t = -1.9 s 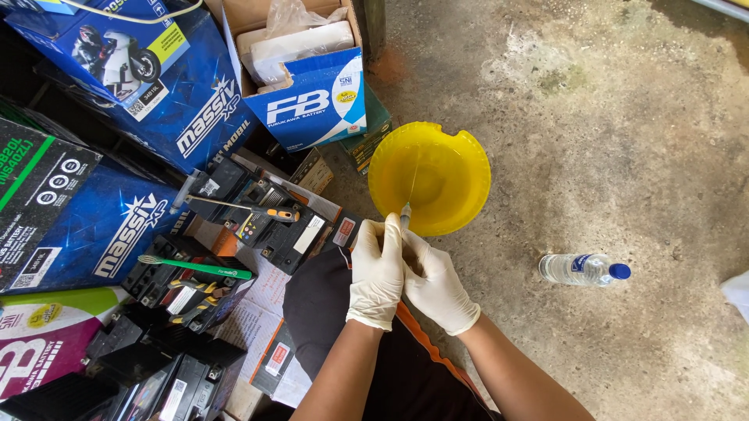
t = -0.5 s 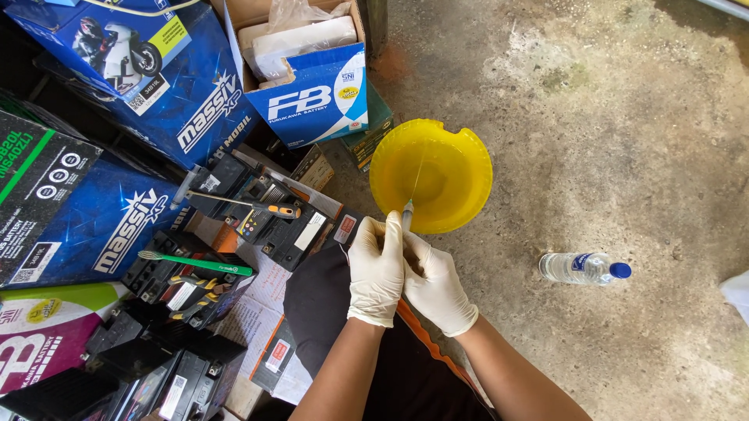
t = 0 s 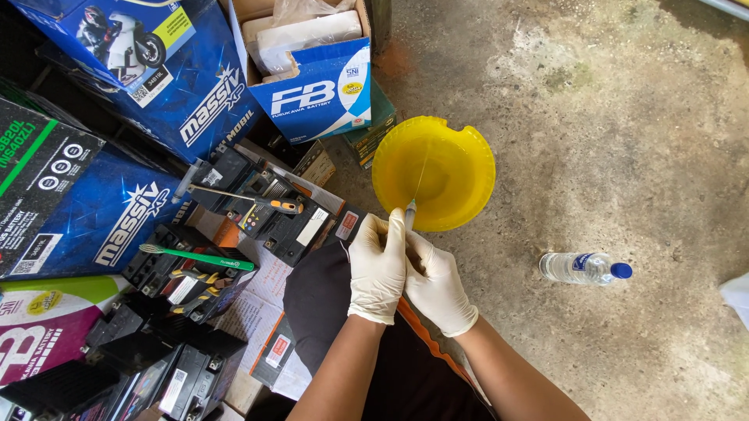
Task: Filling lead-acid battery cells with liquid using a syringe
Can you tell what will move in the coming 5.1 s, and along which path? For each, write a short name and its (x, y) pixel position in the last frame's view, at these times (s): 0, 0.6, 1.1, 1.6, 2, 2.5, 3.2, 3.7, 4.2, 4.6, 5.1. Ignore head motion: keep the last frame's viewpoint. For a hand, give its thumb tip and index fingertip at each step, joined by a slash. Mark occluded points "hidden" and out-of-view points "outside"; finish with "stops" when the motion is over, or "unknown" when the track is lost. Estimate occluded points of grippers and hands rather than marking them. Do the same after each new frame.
clear plastic syringe: (408, 222) (408, 223) (407, 223) (406, 224) (397, 222) (257, 279) outside outside outside outside outside
left hand: (395, 212)/(396, 236) (393, 213)/(394, 238) (393, 211)/(393, 239) (389, 212)/(393, 241) (365, 219)/(396, 217) (226, 298)/(252, 287) outside outside outside outside outside
right hand: (398, 251)/(390, 231) (395, 247)/(388, 228) (394, 246)/(386, 230) (393, 247)/(384, 232) (381, 250)/(379, 229) (260, 290)/(230, 263) outside outside outside outside outside

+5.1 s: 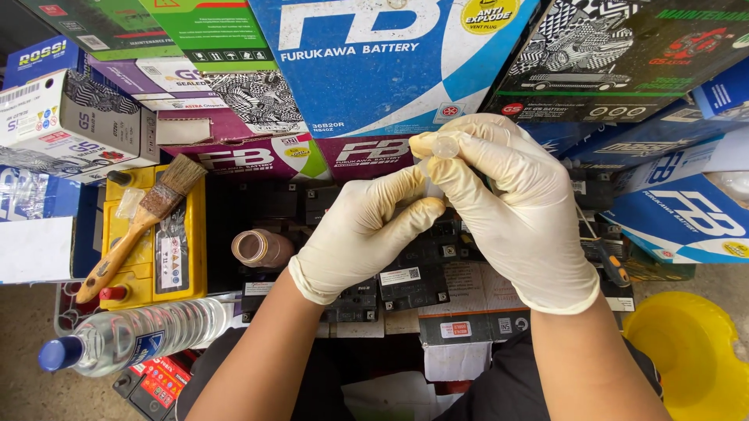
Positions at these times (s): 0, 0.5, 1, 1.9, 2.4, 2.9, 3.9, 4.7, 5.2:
left hand: (438, 208)/(454, 179) (437, 202)/(445, 192) (434, 201)/(442, 192) (433, 207)/(433, 200) (434, 208)/(444, 196) (432, 208)/(440, 195) (412, 178)/(435, 192) (415, 174)/(439, 152) (419, 173)/(442, 139)
right hand: (436, 162)/(419, 142) (435, 142)/(420, 127) (430, 134)/(419, 123) (425, 142)/(415, 128) (425, 140)/(413, 132) (419, 145)/(412, 137) (422, 161)/(397, 130) (430, 158)/(409, 134) (431, 149)/(415, 135)

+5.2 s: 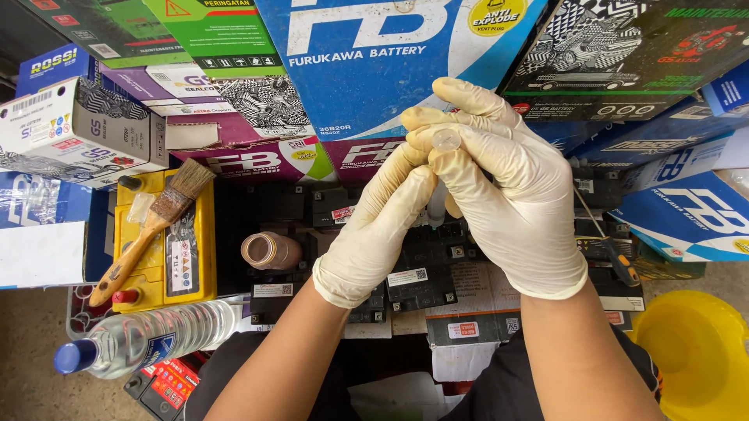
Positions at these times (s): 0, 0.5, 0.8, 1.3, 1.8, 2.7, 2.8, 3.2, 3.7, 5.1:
clear plastic syringe: (439, 187) (440, 187) (440, 185) (439, 184) (440, 187) (440, 182) (440, 182) (442, 182) (441, 180) (444, 172)
left hand: (428, 176)/(451, 141) (429, 177)/(447, 165) (430, 176)/(448, 173) (429, 175)/(451, 173) (429, 176)/(453, 147) (430, 174)/(458, 156) (429, 175)/(455, 149) (430, 176)/(461, 157) (430, 175)/(461, 155) (432, 178)/(459, 168)
right hand: (441, 152)/(424, 138) (446, 147)/(424, 139) (441, 147)/(420, 137) (442, 152)/(421, 138) (446, 152)/(415, 137) (447, 136)/(413, 135) (448, 136)/(414, 136) (446, 132)/(412, 133) (445, 128)/(413, 133) (453, 116)/(421, 120)

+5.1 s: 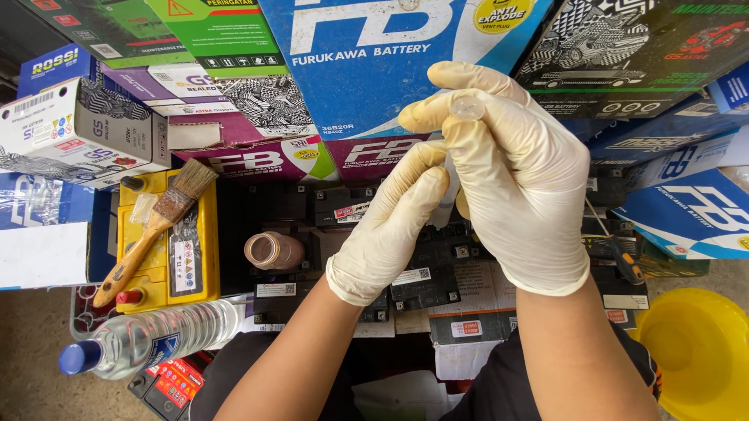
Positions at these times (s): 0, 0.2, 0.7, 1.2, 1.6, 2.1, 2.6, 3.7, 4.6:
clear plastic syringe: (451, 172) (450, 171) (454, 171) (447, 173) (429, 159) (438, 203) outside outside outside
left hand: (438, 178)/(465, 168) (437, 179)/(464, 162) (440, 177)/(465, 166) (433, 180)/(454, 183) (420, 174)/(456, 157) (454, 240)/(493, 208) outside outside outside
right hand: (462, 116)/(427, 120) (460, 126)/(437, 114) (470, 113)/(427, 117) (453, 117)/(412, 100) (555, 150)/(512, 81) (719, 283)/(677, 189) outside outside outside/(745, 408)

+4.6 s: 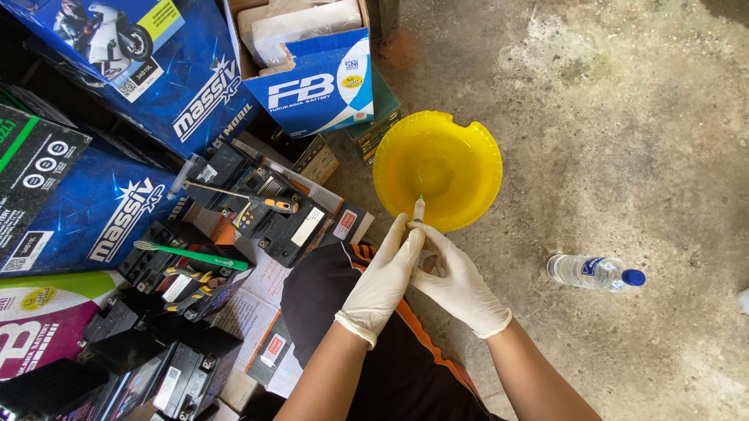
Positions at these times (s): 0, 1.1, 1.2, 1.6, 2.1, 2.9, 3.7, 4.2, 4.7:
clear plastic syringe: (417, 232) (427, 236) (428, 239) (435, 236) (430, 235) (422, 233) (424, 230) stops
left hand: (430, 222)/(412, 204) (441, 229)/(430, 210) (452, 245)/(431, 213) (452, 254)/(439, 211) (437, 223)/(433, 207) (424, 215)/(424, 209) (444, 244)/(434, 217) (426, 225)/(428, 211) (442, 237)/(432, 210)
right hand: (401, 269)/(407, 219) (415, 256)/(421, 219) (422, 253)/(426, 217) (426, 261)/(433, 224) (415, 262)/(422, 222) (404, 259)/(412, 222) (421, 249)/(420, 221) (412, 244)/(415, 220) (423, 243)/(422, 218)

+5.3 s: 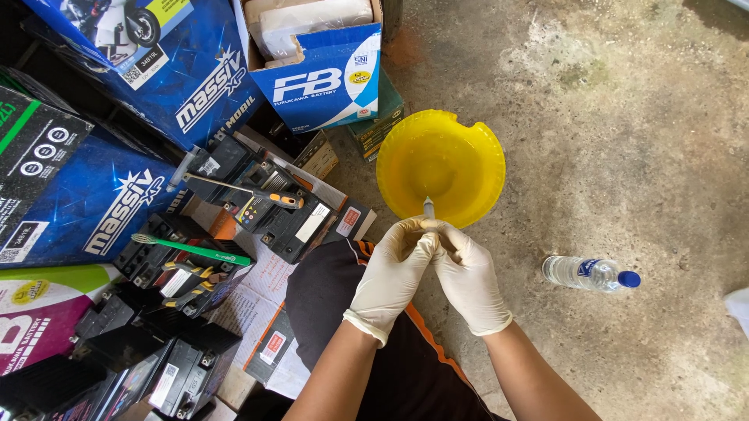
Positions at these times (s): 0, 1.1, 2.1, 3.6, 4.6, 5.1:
clear plastic syringe: (429, 222) (243, 260) outside outside outside outside
left hand: (439, 234)/(436, 220) (221, 298)/(226, 252) outside outside outside outside
right hand: (427, 236)/(421, 219) (248, 270)/(231, 232) outside outside outside outside

